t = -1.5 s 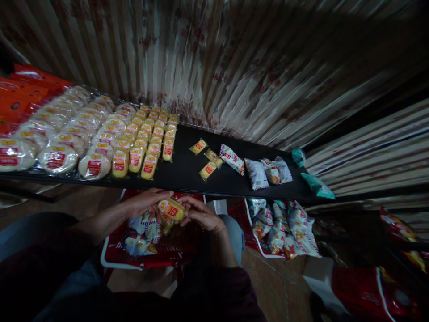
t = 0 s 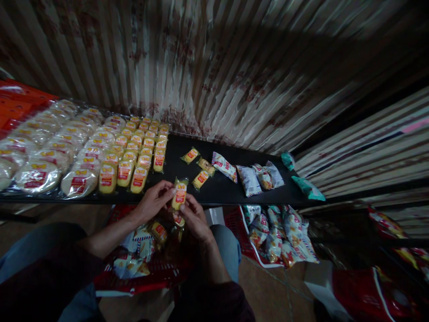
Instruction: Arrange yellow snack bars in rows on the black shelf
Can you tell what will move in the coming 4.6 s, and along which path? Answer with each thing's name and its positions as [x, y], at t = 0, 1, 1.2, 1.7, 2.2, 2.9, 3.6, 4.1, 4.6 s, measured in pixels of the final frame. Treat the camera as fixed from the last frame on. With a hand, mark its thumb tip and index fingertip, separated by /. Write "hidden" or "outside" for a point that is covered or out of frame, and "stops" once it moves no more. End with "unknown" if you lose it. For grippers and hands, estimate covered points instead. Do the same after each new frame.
yellow wrapped snack bar: [180, 195] [179, 205] [180, 203] [179, 190] [179, 188] [176, 185] [177, 184] [173, 181] [166, 179]
left hand: [177, 191]/[175, 192] [175, 209]/[176, 203] [176, 209]/[177, 202] [178, 194]/[173, 189] [179, 195]/[179, 189] [171, 188]/[178, 189] [173, 187]/[177, 188] [173, 188]/[170, 182] [167, 190]/[162, 178]
right hand: [180, 206]/[178, 196] [191, 196]/[189, 198] [194, 195]/[192, 195] [186, 201]/[185, 192] [182, 204]/[183, 189] [192, 206]/[189, 188] [191, 203]/[188, 189] [180, 198]/[177, 189] [166, 189]/[165, 183]

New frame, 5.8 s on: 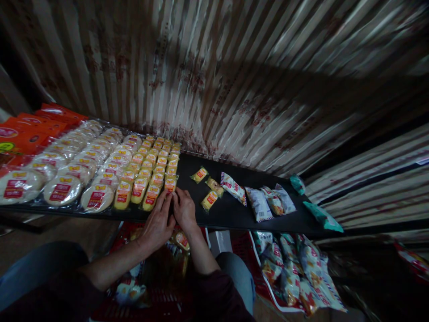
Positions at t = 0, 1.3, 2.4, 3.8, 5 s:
left hand: [170, 215]/[173, 193] [172, 213]/[175, 193] [174, 207]/[178, 186] [172, 220]/[180, 210] [156, 254]/[163, 250]

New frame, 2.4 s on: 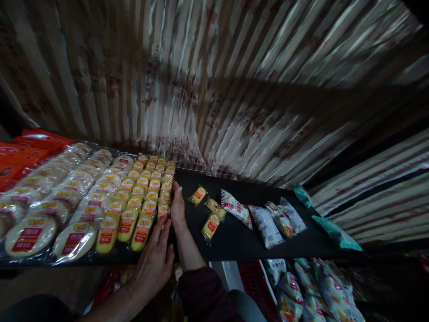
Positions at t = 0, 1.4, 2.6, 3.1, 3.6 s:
yellow wrapped snack bar: [163, 212] [161, 220] stops
left hand: [167, 244]/[172, 217] [165, 261]/[175, 246] [148, 305]/[157, 296] [152, 284]/[157, 270] [149, 301]/[160, 281]
right hand: [181, 187]/[173, 181] [197, 233]/[186, 220] [183, 288]/[185, 275] [166, 297]/[161, 280] [165, 288]/[166, 272]

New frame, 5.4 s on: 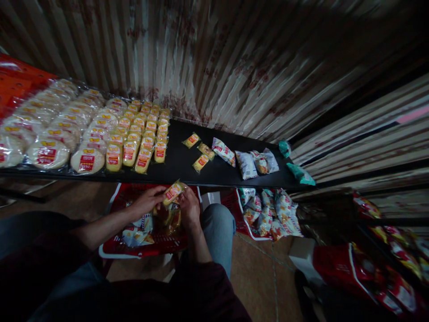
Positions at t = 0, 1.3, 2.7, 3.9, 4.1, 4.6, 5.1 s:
yellow wrapped snack bar: [172, 192] [167, 182] [170, 171] [165, 157] [163, 155] stops
left hand: [169, 197]/[172, 193] [163, 186]/[169, 185] [164, 182]/[164, 171] [158, 183]/[162, 163] [159, 184]/[163, 164] [159, 184]/[163, 161] [158, 183]/[163, 160]

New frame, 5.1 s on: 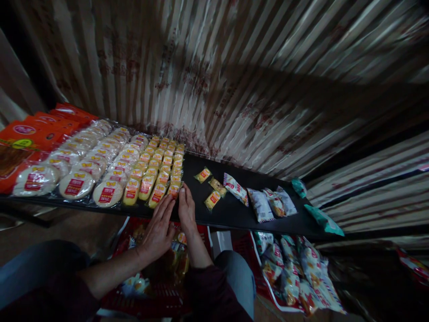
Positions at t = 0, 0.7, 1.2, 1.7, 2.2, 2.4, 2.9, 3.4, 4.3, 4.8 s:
yellow wrapped snack bar: hidden hidden hidden hidden hidden hidden hidden [171, 245] [196, 233] [197, 231]
left hand: [169, 223]/[177, 199] [169, 217]/[177, 196] [168, 219]/[178, 196] [170, 217]/[179, 198] [169, 253]/[175, 256] [159, 257]/[170, 249] [158, 257]/[168, 250] [170, 250]/[176, 234] [193, 242]/[189, 232] [194, 239]/[190, 233]
right hand: [183, 189]/[181, 183] [181, 189]/[179, 184] [182, 186]/[181, 180] [187, 181]/[183, 175] [197, 224]/[189, 216] [177, 244]/[174, 238] [172, 253]/[171, 245] [180, 243]/[178, 239] [204, 238]/[203, 229] [207, 235]/[203, 233]

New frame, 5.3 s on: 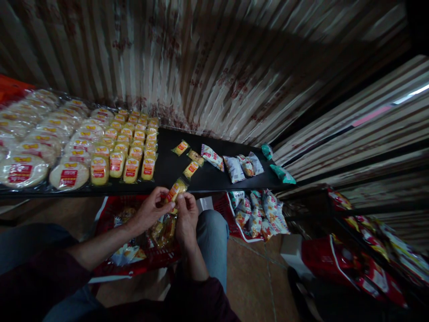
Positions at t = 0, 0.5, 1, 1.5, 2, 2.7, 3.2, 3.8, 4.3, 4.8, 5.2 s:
yellow wrapped snack bar: [176, 191] [173, 190] [165, 189] [163, 190] [159, 191] [155, 184] [153, 176] [149, 171] stops
left hand: [174, 202]/[171, 196] [167, 196]/[170, 193] [161, 191]/[169, 189] [159, 193]/[167, 189] [155, 194]/[158, 192] [151, 195]/[148, 188] [144, 197]/[149, 181] [142, 197]/[145, 177] [143, 194]/[150, 176] [145, 190]/[154, 178] [145, 188]/[153, 180]
right hand: [181, 196]/[181, 197] [184, 195]/[178, 196] [181, 196]/[177, 193] [176, 199]/[172, 193] [167, 202]/[166, 194] [156, 193]/[155, 187] [153, 181]/[155, 171] [151, 178]/[154, 166] [151, 178]/[153, 166] [157, 176]/[157, 166] [163, 158]/[161, 153]

